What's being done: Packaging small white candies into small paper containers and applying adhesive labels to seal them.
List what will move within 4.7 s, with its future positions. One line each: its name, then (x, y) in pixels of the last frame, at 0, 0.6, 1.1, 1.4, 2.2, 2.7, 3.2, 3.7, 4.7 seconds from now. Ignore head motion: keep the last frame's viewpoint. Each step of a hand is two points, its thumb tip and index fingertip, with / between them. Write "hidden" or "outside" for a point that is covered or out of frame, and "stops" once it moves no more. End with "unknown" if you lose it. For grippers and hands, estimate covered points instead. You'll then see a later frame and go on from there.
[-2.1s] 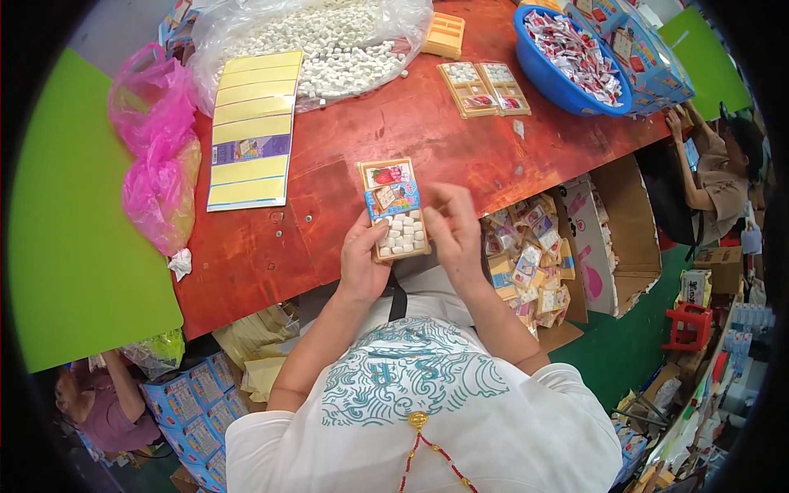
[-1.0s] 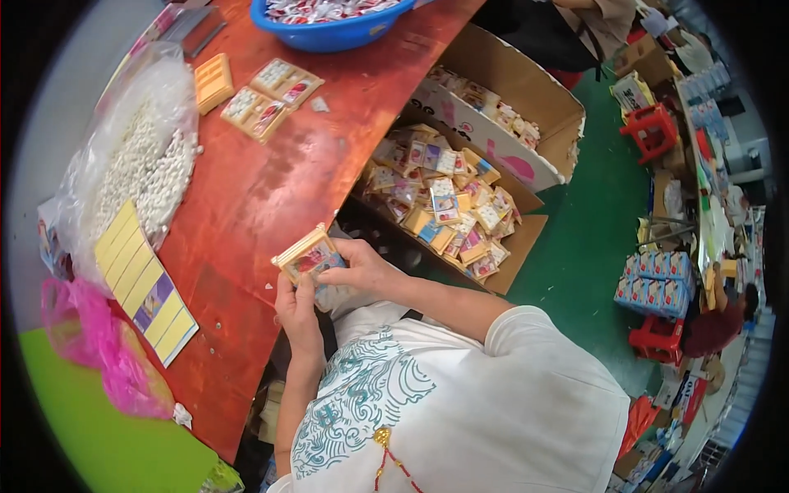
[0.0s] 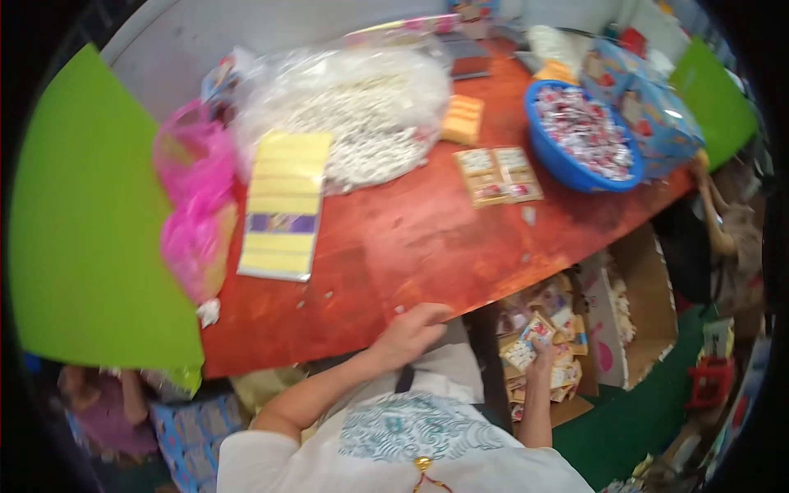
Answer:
yellow tray of white candies: (480, 176) (483, 173) (441, 222) (402, 255) (403, 263) (402, 262) (403, 258) stops
clear plastic lid: (480, 176) (483, 173) (441, 222) (402, 255) (402, 263) (403, 261) (480, 262) (475, 255) (475, 255)
red and white sachet: (488, 192) (494, 188) (452, 244) (410, 281) (415, 284) (411, 283) (420, 281) (421, 279) hidden
left hand: (439, 329)/(446, 312) (479, 204)/(482, 184) (434, 265)/(438, 245) (395, 304)/(401, 280) (394, 286)/(388, 252) (396, 287)/(390, 253) (413, 296)/(410, 288) (408, 292)/(406, 279) (416, 308)/(419, 279)
right hand: (531, 337)/(536, 326) (558, 358)/(568, 357) (480, 255)/(486, 226) (423, 278)/(425, 246) (430, 261)/(427, 240) (427, 262)/(431, 232) (498, 260)/(504, 238) (437, 278)/(439, 272) (429, 276)/(433, 273)

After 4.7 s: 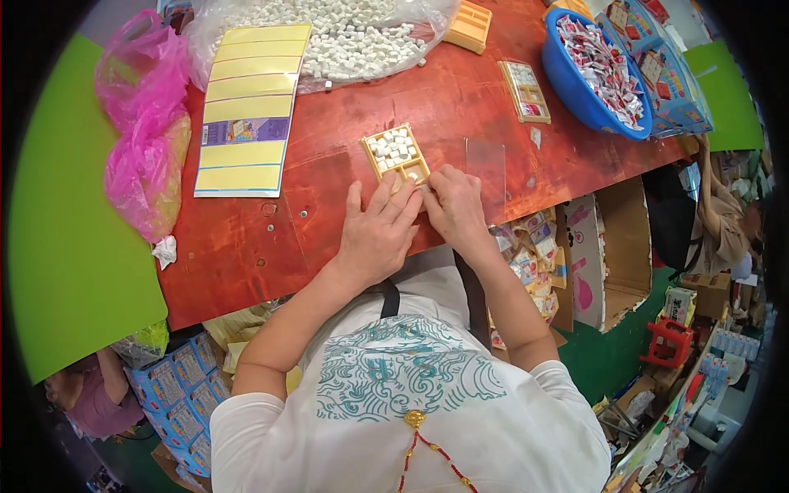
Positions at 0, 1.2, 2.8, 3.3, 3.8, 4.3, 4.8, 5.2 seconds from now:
yellow tray of white candies: (399, 165) (401, 168) (392, 160) (376, 153) (388, 161) (401, 169) stops
clear plastic lid: (486, 176) (482, 182) (394, 161) (397, 164) (399, 166) stops
yellow label backing sheet: (251, 108) (251, 108) (251, 108) (251, 108) (272, 103) (273, 112) (266, 161) (283, 173)
purple adhesive label: (245, 131) (245, 131) (245, 131) (245, 131) (245, 131) (245, 131) (249, 187) (254, 199)
left hand: (409, 228)/(415, 194) (438, 241)/(448, 199) (415, 218)/(407, 181) (301, 190)/(288, 160) (219, 156)/(210, 152) (238, 169)/(241, 168) (240, 219)/(244, 224) (249, 230)/(251, 235)
right hand: (425, 191)/(428, 187) (502, 214)/(512, 203) (431, 168)/(436, 158) (386, 164)/(383, 123) (359, 169)/(352, 124) (294, 182)/(285, 150) (243, 215)/(237, 205) (253, 217)/(252, 214)

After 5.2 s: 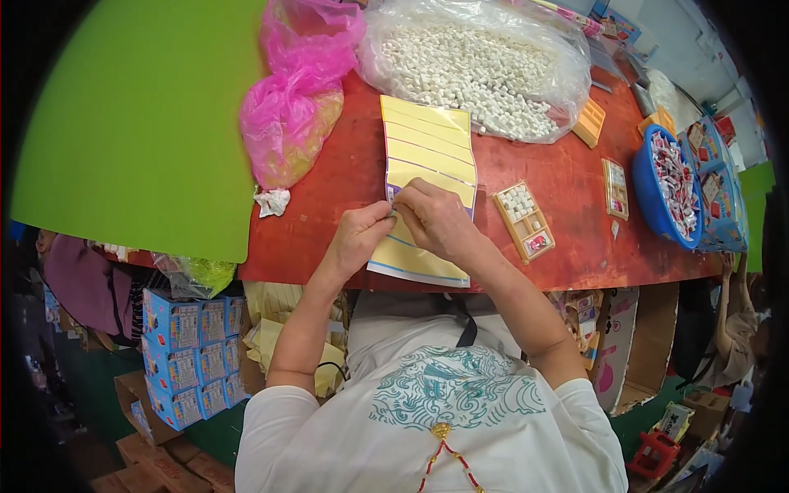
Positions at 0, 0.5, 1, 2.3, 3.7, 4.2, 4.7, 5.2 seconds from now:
yellow label backing sheet: (427, 185) (413, 193) (361, 232) (287, 354) hidden hidden hidden hidden
purple adhesive label: (404, 195) (431, 187) (557, 168) (500, 210) (530, 279) (530, 240) (519, 228) (520, 228)
left hand: (392, 219)/(389, 224) (376, 220)/(388, 220) (305, 268)/(311, 241) (278, 349)/(264, 333) (503, 289)/(511, 285) (501, 248)/(503, 254) (495, 231)/(486, 240) (495, 234)/(483, 240)
right hand: (402, 209)/(402, 206) (447, 170)/(438, 174) (590, 166)/(584, 147) (541, 187)/(524, 180) (569, 273)/(569, 270) (568, 223)/(564, 221) (553, 208)/(553, 210) (549, 209)/(553, 213)

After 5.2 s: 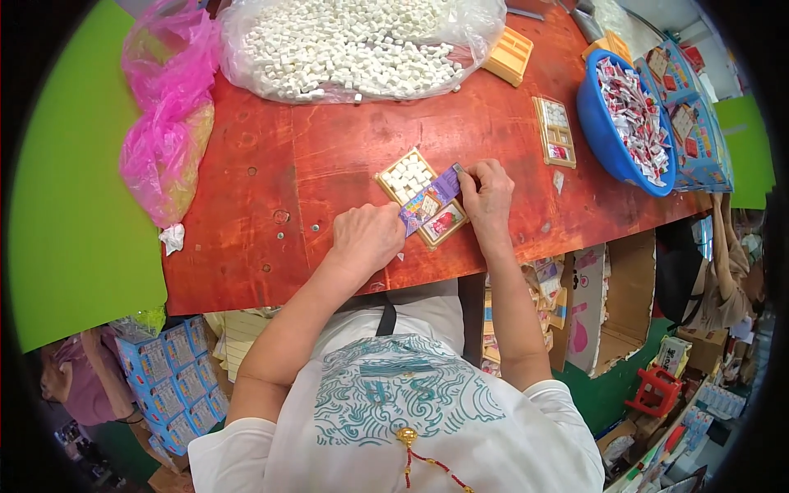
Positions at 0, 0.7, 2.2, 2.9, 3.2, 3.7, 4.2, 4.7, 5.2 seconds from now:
yellow tray of white candies: (423, 196) (423, 196) (430, 196) (436, 192) (464, 177) (413, 197) (396, 203) (373, 269) (380, 307)
clear plastic lid: (423, 196) (423, 196) (430, 196) (436, 192) (464, 177) (413, 197) (396, 203) hidden hidden
purple adhesive label: (428, 202) (439, 189) (452, 187) (436, 200) (462, 192) (433, 203) (418, 210) (429, 251) (378, 280)
red and white sachet: (443, 223) (443, 223) (441, 227) (443, 229) (473, 222) (424, 241) (407, 249) hidden hidden
left hand: (394, 218)/(384, 225) (437, 249)/(435, 195) (423, 236)/(426, 189) (380, 208)/(382, 189) (368, 206)/(372, 186) (395, 214)/(412, 202) (392, 223)/(406, 196) (377, 265)/(373, 244) (382, 306)/(388, 286)
right hand: (463, 171)/(471, 175) (459, 175)/(466, 176) (452, 195)/(451, 187) (455, 197)/(455, 184) (491, 192)/(493, 185) (450, 209)/(451, 195) (430, 221)/(428, 202) (449, 265)/(455, 228) (433, 293)/(432, 285)

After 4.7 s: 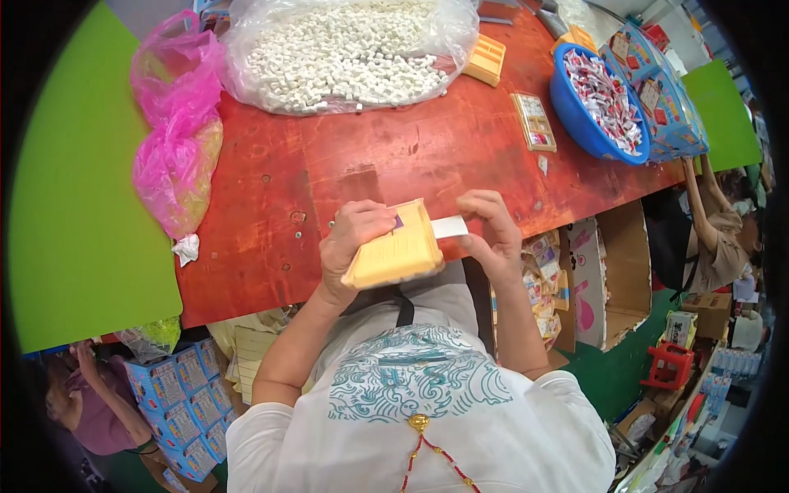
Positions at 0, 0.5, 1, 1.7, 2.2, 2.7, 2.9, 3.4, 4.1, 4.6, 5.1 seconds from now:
yellow tray of white candies: (394, 246) (403, 283) (400, 260) (413, 251) (413, 252) (398, 234) (396, 231) (398, 231) (386, 236) (393, 232) (395, 232)
purple adhesive label: (441, 227) (399, 258) (385, 239) (403, 239) (403, 246) (398, 241) (396, 239) (396, 234) (389, 244) (391, 250) (397, 245)
left hand: (397, 244)/(392, 224) (404, 284)/(408, 262) (398, 258)/(392, 240) (386, 256)/(383, 219) (378, 238)/(399, 230) (374, 240)/(389, 225) (376, 237)/(390, 223) (380, 227)/(397, 222) (383, 273)/(383, 253) (381, 265)/(381, 237) (378, 254)/(383, 227)
right hand: (460, 238)/(461, 205) (450, 264)/(448, 257) (460, 255)/(465, 208) (435, 252)/(458, 207) (435, 250)/(450, 197) (412, 245)/(417, 221) (409, 238)/(412, 219) (407, 231)/(411, 221) (399, 239)/(404, 228) (404, 243)/(407, 236) (413, 244)/(417, 240)

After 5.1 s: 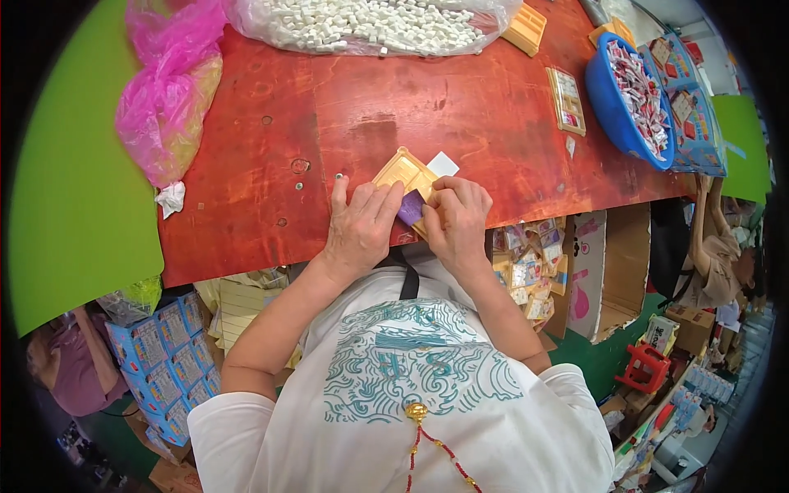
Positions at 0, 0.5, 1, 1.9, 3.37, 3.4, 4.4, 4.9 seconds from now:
yellow tray of white candies: (411, 192) (414, 192) (422, 194) (424, 193) (411, 192) (411, 192) (418, 195) (431, 188)
purple adhesive label: (411, 207) (413, 200) (426, 190) (431, 183) (419, 184) (419, 184) (424, 183) (430, 181)
left hand: (388, 215)/(398, 185) (401, 222)/(402, 193) (424, 246)/(426, 190) (425, 242)/(426, 188) (421, 232)/(419, 198) (421, 232)/(419, 198) (418, 230)/(423, 197) (413, 222)/(413, 177)

